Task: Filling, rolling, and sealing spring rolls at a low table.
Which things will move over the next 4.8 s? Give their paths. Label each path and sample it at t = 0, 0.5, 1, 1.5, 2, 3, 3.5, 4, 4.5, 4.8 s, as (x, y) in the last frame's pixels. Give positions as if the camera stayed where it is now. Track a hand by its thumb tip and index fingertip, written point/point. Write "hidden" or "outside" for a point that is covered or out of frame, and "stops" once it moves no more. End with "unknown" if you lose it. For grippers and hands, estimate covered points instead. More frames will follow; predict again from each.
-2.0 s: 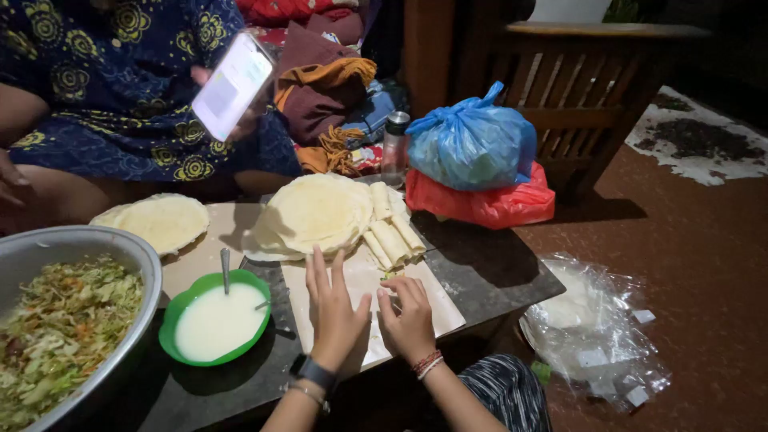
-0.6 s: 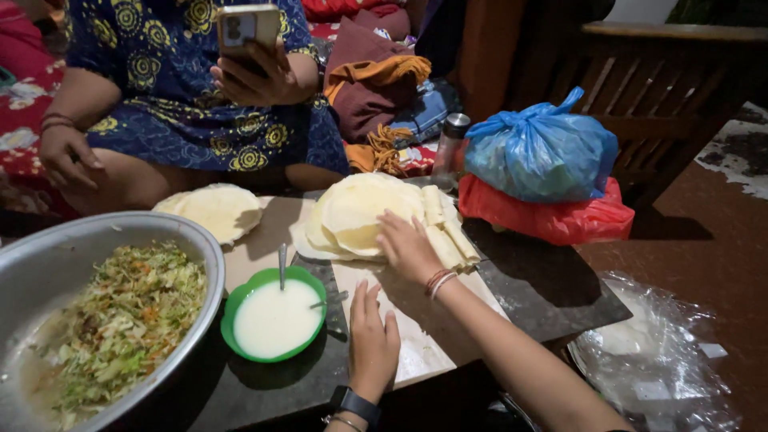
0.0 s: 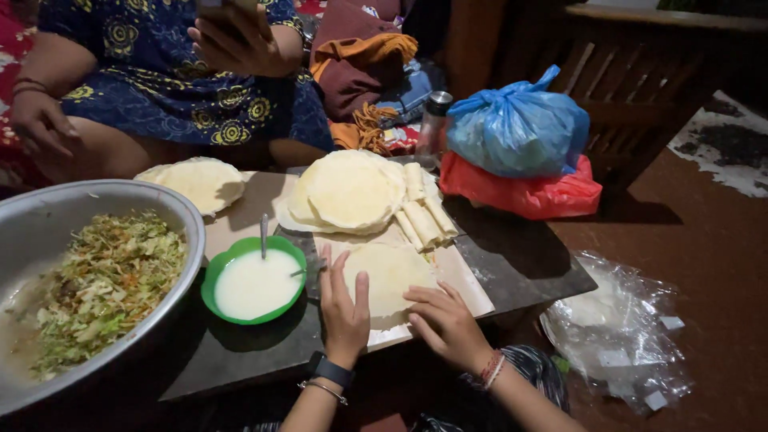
left hand: (361, 274)/(345, 251) (390, 295)/(382, 275) stops
right hand: (414, 318)/(409, 308) (399, 287)/(395, 273) (398, 288)/(396, 282) stops

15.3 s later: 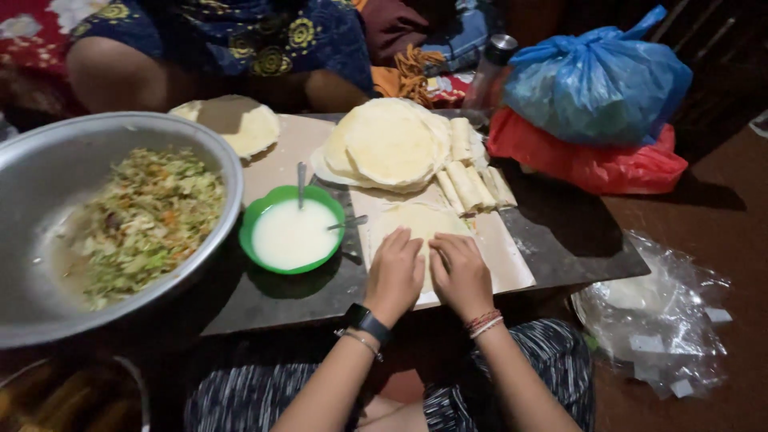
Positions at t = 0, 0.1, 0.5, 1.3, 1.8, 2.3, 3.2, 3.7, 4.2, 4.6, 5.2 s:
pinch of shredded vegetable filling: hidden hidden hidden hidden hidden hidden hidden (204, 224) (185, 188) (183, 180) (230, 146)
left hand: (419, 256)/(420, 242) (420, 258)/(420, 242) (362, 213)/(356, 178) (78, 245)/(43, 206) (83, 249)/(51, 211) (92, 247)/(67, 211) (95, 248)/(69, 214) (97, 248)/(71, 215) (100, 249)/(73, 218) (101, 250)/(77, 218) (212, 166)/(207, 137)
right hand: (434, 253)/(433, 244) (434, 251)/(433, 243) (365, 187)/(364, 172) (192, 176)/(180, 171) (218, 185)/(199, 190) (218, 182)/(190, 188) (202, 203)/(188, 188) (217, 225)/(200, 215) (193, 190)/(187, 177) (190, 185)/(185, 179) (240, 141)/(229, 138)

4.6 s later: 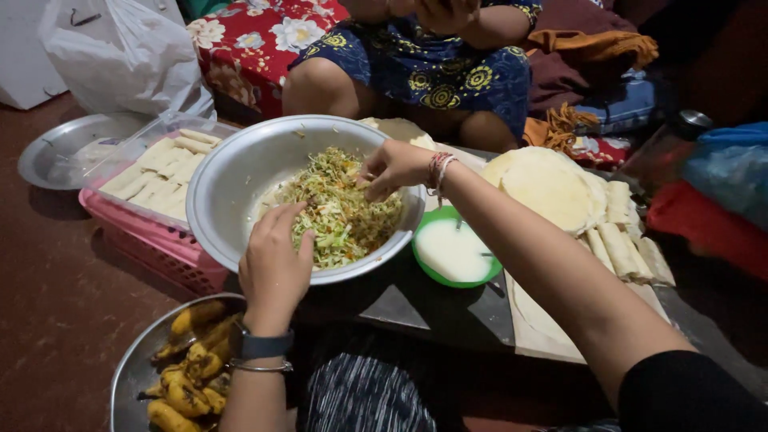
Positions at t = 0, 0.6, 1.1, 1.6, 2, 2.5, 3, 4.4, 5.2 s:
pinch of shredded vegetable filling: (364, 190) (439, 173) (579, 268) (550, 315) (561, 317) (567, 314) (562, 316) (573, 321) (562, 317)
left hand: (311, 233)/(303, 203) (420, 186)/(423, 161) (556, 264)/(565, 244) (536, 305)/(544, 286) (562, 331)/(563, 299) (551, 319)/(557, 298) (543, 306)/(553, 294) (541, 319)/(550, 291) (560, 328)/(564, 288)
right hand: (368, 195)/(362, 188) (449, 171)/(433, 165) (594, 271)/(572, 260) (560, 323)/(553, 304) (575, 328)/(571, 302) (582, 311)/(572, 300) (580, 310)/(581, 306) (595, 323)/(591, 303) (580, 333)/(574, 304)

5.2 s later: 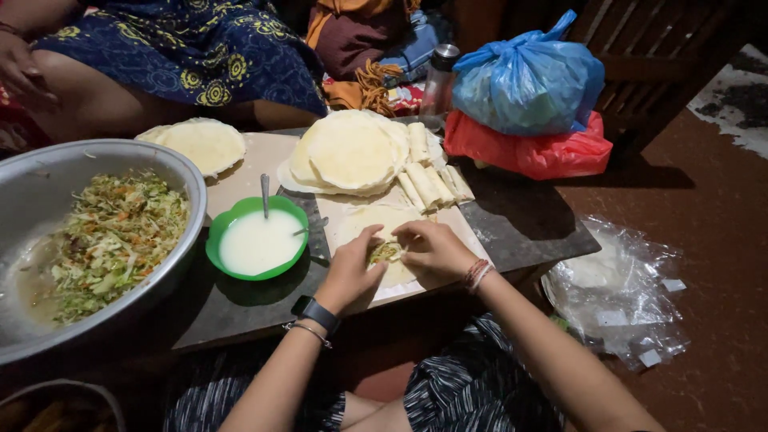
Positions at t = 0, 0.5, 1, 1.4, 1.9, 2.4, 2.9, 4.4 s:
round spring roll wrapper: (386, 246) (386, 246) (386, 246) (388, 245) (384, 230) (380, 231) (374, 232) (396, 227)
left hand: (386, 262)/(380, 226) (376, 261)/(381, 234) (369, 260)/(376, 239) (377, 259)/(376, 238) (384, 257)/(381, 246) (376, 235)/(373, 218) (394, 254)/(395, 241) (409, 269)/(402, 236)
right hand: (405, 259)/(395, 237) (404, 243)/(405, 238) (419, 282)/(412, 272) (427, 280)/(416, 264) (413, 242)/(413, 238) (399, 220)/(404, 222) (399, 226)/(404, 226) (301, 223)/(303, 212)

